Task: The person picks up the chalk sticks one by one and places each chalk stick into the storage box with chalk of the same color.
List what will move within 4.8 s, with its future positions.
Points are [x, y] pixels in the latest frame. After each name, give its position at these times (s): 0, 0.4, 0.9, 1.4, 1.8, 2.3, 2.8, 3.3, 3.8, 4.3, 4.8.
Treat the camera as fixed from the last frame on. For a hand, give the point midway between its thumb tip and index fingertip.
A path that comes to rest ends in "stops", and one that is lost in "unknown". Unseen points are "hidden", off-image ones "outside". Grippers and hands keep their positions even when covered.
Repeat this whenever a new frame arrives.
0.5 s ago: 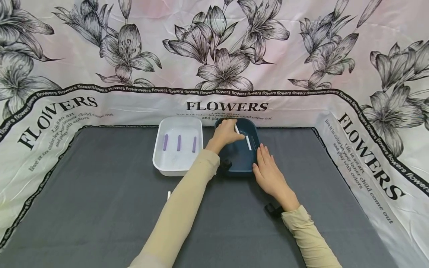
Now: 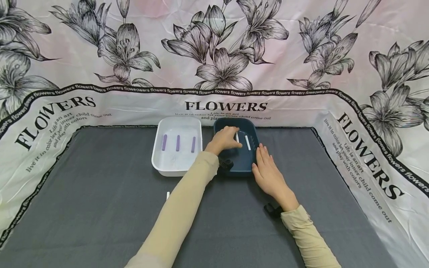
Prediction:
white chalk stick: [168, 197] [168, 197] [168, 197] [168, 197] [168, 197] [168, 197] [168, 197] [168, 197] [168, 197] [163, 205] [162, 204]
left hand: [244, 137] [242, 143] [242, 144] [247, 140] [250, 128] [244, 124] [218, 135] [189, 174] [172, 199] stops

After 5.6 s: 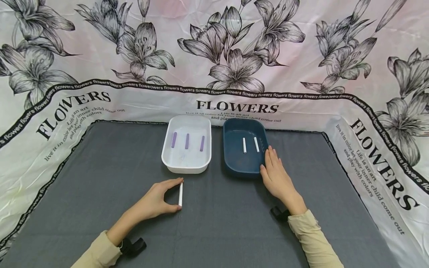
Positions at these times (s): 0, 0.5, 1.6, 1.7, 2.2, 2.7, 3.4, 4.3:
white chalk stick: [180, 194] [197, 188] [228, 147] [230, 144] hidden hidden hidden hidden
left hand: [186, 192] [202, 186] [233, 146] [235, 142] [241, 134] stops

